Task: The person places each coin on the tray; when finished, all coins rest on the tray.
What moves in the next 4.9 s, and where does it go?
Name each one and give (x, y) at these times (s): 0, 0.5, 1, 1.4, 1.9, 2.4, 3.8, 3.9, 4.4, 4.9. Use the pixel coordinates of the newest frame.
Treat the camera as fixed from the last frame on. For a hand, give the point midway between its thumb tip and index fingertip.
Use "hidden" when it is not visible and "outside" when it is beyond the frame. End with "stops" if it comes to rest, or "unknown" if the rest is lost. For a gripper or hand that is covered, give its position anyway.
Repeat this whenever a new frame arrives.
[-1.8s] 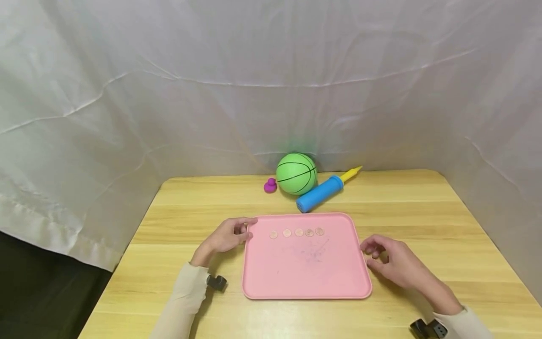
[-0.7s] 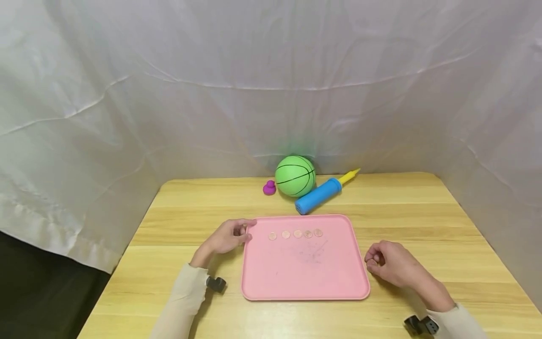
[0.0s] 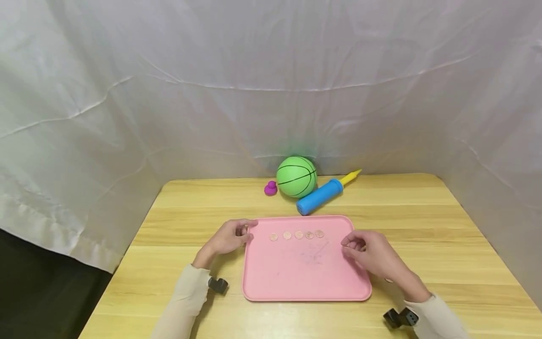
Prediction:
small pale coin: (345, 247) (309, 243) (284, 246) (273, 249) stops
right hand: (343, 249) (308, 244) (284, 245) (275, 246) (296, 239) (327, 240) (396, 263) (395, 262) (391, 263) (395, 266)

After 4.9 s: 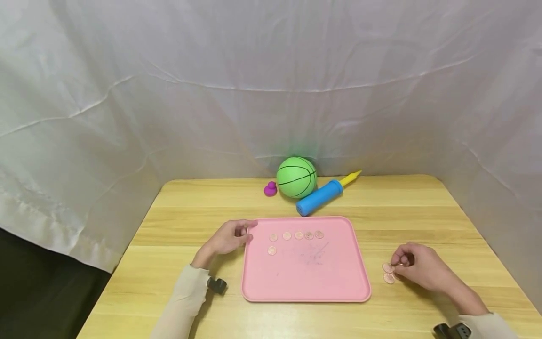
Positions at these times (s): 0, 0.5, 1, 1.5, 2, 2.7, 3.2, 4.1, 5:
small pale coin: (395, 266) (375, 245) (338, 239) (314, 241) (294, 248) (287, 249) stops
right hand: (395, 267) (374, 245) (339, 239) (315, 241) (295, 247) (293, 243) (314, 236) (357, 242) (383, 263)

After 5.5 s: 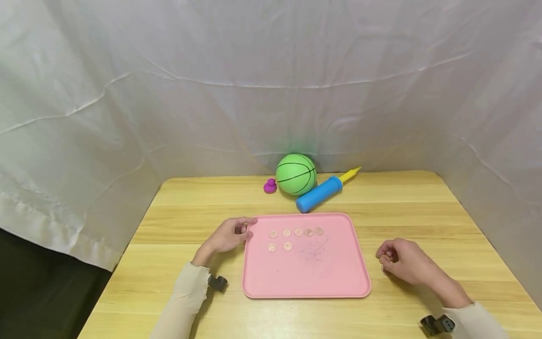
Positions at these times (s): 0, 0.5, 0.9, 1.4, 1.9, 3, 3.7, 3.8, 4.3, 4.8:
small pale coin: (382, 260) (366, 250) (349, 246) (332, 240) (312, 241) (301, 244) stops
right hand: (380, 261) (366, 249) (350, 244) (333, 238) (314, 239) (324, 240) (366, 247) (370, 250) (383, 264) (382, 269)

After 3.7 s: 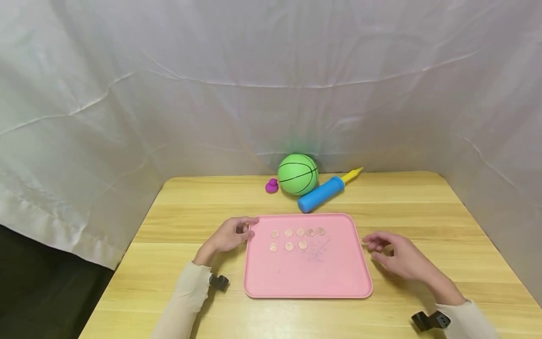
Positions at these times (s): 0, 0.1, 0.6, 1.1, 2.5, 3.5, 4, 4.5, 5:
small pale coin: (388, 272) (388, 272) (388, 272) (388, 270) (349, 246) (317, 245) stops
right hand: (367, 248) (372, 250) (385, 265) (384, 270) (350, 245) (318, 243) (317, 239) (323, 238) (342, 240)

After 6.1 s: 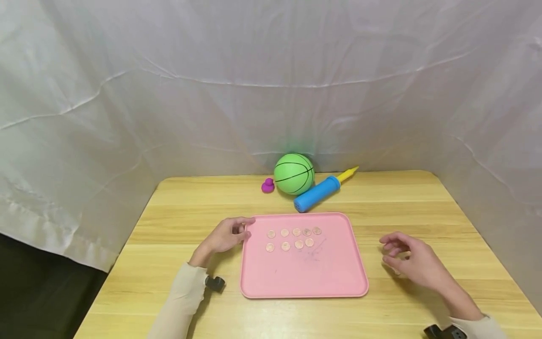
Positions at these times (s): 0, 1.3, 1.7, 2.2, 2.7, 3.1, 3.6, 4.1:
small pale coin: hidden (394, 268) (395, 272) (394, 269) (381, 269) (359, 255) (336, 244) (321, 241)
right hand: (382, 251) (392, 268) (395, 271) (393, 267) (380, 270) (359, 253) (337, 243) (322, 240)

